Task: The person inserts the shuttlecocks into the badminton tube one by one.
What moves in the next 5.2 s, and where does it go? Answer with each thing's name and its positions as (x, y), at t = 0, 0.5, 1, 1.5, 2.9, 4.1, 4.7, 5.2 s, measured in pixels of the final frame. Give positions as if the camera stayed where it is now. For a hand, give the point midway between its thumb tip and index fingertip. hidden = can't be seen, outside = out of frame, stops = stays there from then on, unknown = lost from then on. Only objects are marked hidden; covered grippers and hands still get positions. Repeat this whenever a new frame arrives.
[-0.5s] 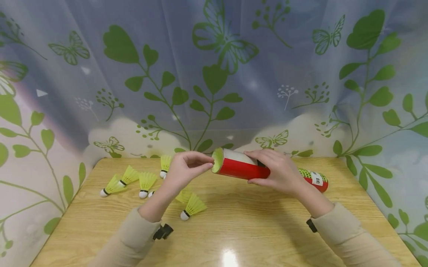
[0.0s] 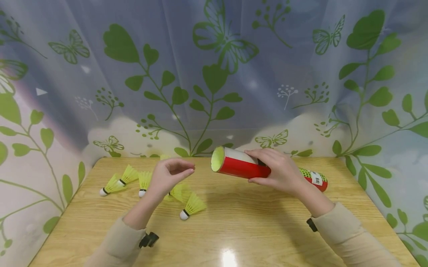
yellow shuttlecock: (192, 206) (192, 206) (192, 206) (192, 208) (195, 175) (207, 153) (220, 158) (222, 162)
left hand: (195, 167) (196, 183) (198, 189) (198, 195) (189, 169) (196, 147) (213, 156) (218, 165)

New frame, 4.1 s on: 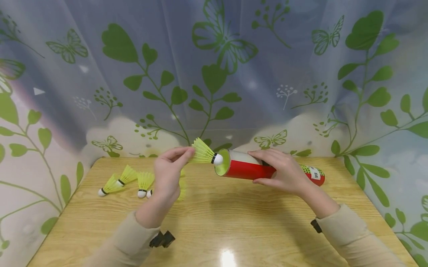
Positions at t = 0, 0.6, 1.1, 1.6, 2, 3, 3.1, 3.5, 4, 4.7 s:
yellow shuttlecock: (206, 154) (220, 158) (221, 162) stops
left hand: (195, 147) (212, 157) (217, 165) (221, 165) (224, 167) (226, 170) (226, 169) (216, 166) (190, 165) (155, 165)

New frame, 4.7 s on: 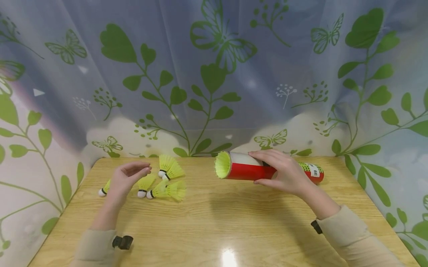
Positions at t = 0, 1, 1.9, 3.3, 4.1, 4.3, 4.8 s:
yellow shuttlecock: (144, 185) (144, 185) (144, 188) (150, 162) (184, 152) (195, 151) (214, 157)
left hand: (155, 165) (146, 166) (147, 173) (144, 153) (174, 145) (184, 144) (202, 149)

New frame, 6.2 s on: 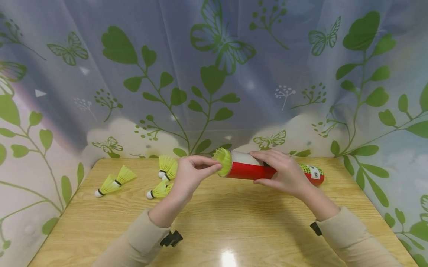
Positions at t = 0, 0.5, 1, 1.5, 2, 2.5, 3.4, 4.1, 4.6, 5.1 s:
left hand: (220, 164) (223, 167) (227, 170) (226, 171) (219, 169) (190, 168) (141, 180) (117, 174) stops

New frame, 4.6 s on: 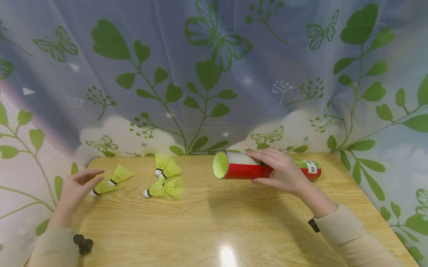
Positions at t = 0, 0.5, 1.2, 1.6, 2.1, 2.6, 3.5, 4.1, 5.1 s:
yellow shuttlecock: (102, 187) (102, 187) (102, 191) (102, 195) (102, 196) (117, 185) (146, 165) (175, 154) (208, 150)
left hand: (110, 172) (112, 172) (111, 176) (113, 179) (112, 181) (119, 173) (144, 155) (171, 144) (200, 141)

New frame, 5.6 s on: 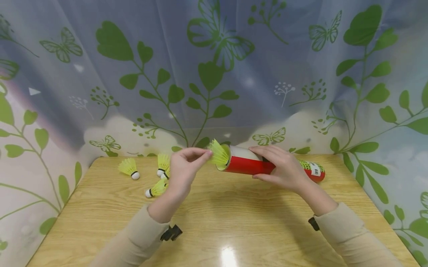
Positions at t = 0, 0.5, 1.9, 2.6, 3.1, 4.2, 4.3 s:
left hand: (212, 152) (218, 159) (222, 164) (191, 159) (166, 164) (140, 170) (136, 168)

